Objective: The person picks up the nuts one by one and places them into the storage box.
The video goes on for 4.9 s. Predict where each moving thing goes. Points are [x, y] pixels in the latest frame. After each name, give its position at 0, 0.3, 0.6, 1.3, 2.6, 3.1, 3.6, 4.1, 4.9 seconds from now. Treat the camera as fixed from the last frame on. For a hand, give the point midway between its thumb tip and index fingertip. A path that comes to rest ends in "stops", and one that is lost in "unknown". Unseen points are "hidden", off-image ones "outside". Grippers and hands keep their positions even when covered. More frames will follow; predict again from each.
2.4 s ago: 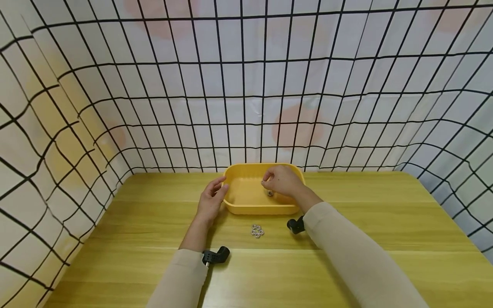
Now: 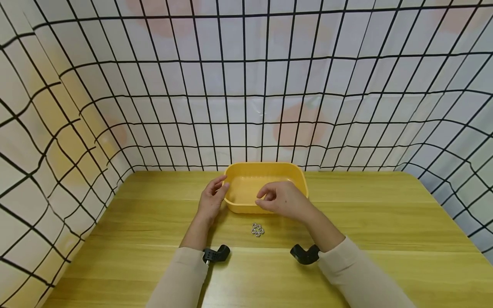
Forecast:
small silver hex nut: [263, 231] [263, 231] [263, 231] [261, 231] [262, 229] [263, 230] [265, 222] [277, 202] [274, 178]
right hand: [261, 202] [264, 215] [266, 226] [265, 232] [266, 231] [267, 231] [269, 226] [280, 205] [277, 180]

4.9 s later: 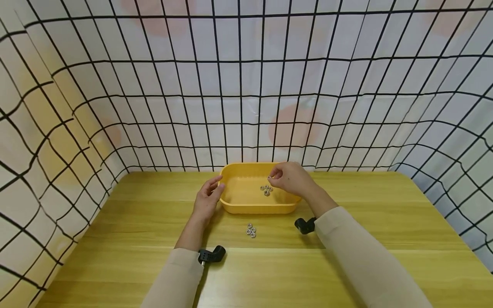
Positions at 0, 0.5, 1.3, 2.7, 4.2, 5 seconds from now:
small silver hex nut: [270, 178] [263, 178] hidden [258, 185] stops
right hand: [273, 180] [266, 179] [261, 176] [252, 203] [257, 232] [258, 232]

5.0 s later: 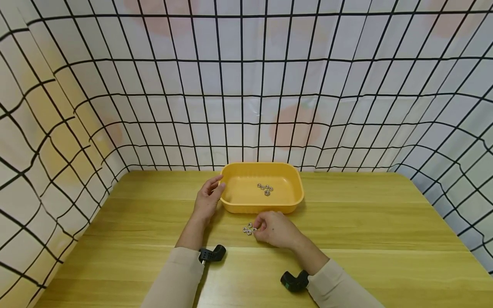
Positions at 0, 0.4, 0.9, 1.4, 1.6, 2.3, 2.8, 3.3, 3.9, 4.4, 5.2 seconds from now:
small silver hex nut: [254, 229] [254, 229] [255, 230] [262, 217] [270, 206] [265, 183] [254, 185] [250, 187] [254, 194] stops
right hand: [258, 231] [258, 232] [258, 233] [267, 219] [273, 210] [268, 185] [258, 186] [252, 187] [253, 182] [251, 185] [253, 229]

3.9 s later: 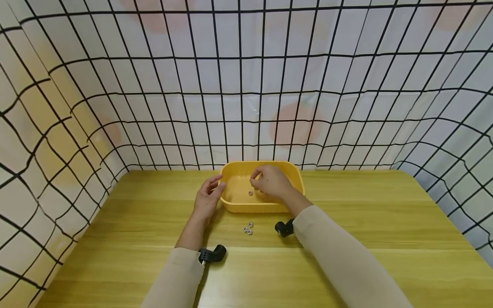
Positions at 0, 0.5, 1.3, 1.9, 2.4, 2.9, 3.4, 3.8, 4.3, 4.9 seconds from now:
small silver hex nut: [250, 233] [250, 233] [250, 233] [250, 232] [251, 232] [250, 227] [260, 211] [267, 195] [268, 184] [259, 181]
right hand: [254, 182] [252, 184] [253, 229] [254, 236] [256, 238] [254, 229] [264, 214] [271, 198] [273, 186] [263, 183]

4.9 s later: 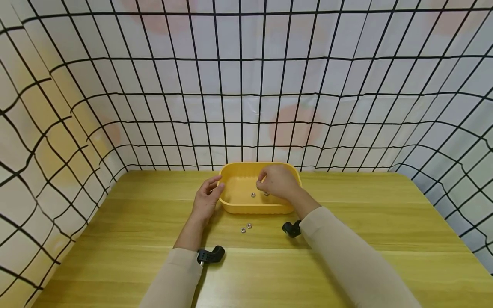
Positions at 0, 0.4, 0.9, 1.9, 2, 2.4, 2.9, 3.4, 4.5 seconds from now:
small silver hex nut: [258, 182] [248, 187] [246, 188] hidden hidden hidden hidden hidden hidden
small silver hex nut: [249, 226] [249, 226] [249, 226] [249, 226] [249, 226] [249, 228] [249, 230] [251, 230] [260, 216]
right hand: [262, 184] [252, 188] [249, 187] [251, 208] [250, 217] [253, 231] [253, 233] [253, 233] [264, 219]

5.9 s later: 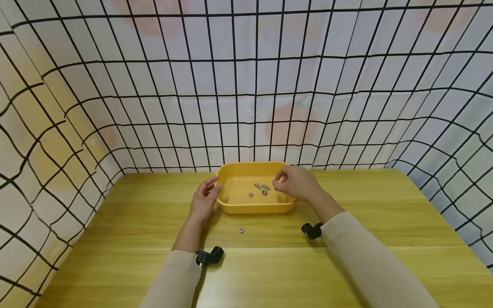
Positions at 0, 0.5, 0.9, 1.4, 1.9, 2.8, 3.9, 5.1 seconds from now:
small silver hex nut: [242, 230] [242, 230] [242, 230] [242, 230] [242, 230] [242, 230] [241, 231] [256, 205]
right hand: [278, 183] [276, 176] [276, 176] [273, 171] [249, 201] [242, 227] [244, 234] [260, 208]

